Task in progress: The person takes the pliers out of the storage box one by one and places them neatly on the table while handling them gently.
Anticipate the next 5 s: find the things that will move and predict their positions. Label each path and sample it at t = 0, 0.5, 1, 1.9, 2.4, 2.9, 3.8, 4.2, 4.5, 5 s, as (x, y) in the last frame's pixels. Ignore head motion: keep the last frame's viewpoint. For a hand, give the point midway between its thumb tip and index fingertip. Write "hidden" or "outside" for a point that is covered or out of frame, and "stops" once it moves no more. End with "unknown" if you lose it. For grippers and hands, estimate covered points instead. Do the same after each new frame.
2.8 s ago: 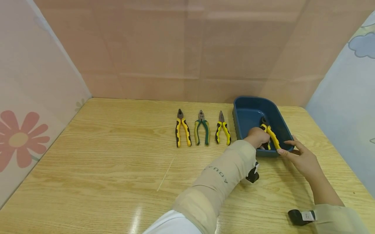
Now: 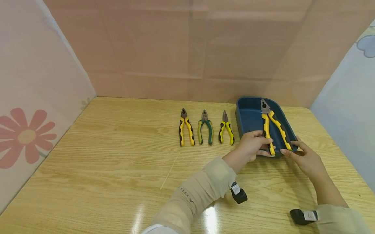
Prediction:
large yellow and black pliers: (271, 125) (267, 126) (264, 127) (249, 127) (242, 127) (234, 128) (222, 129) (213, 130) (208, 130) (199, 132)
left hand: (277, 136) (273, 137) (269, 138) (253, 139) (242, 138) (236, 139) (222, 140) (213, 140) (208, 140) (198, 142)

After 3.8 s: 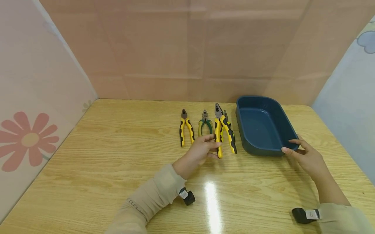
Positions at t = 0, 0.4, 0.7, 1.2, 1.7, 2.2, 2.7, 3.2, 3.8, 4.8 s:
large yellow and black pliers: (222, 129) (213, 130) (208, 130) (200, 132) (191, 132) (185, 132) (179, 131) (173, 131) (169, 130) (166, 129)
left hand: (222, 139) (214, 140) (208, 140) (199, 142) (190, 143) (185, 142) (180, 142) (173, 141) (168, 139) (165, 138)

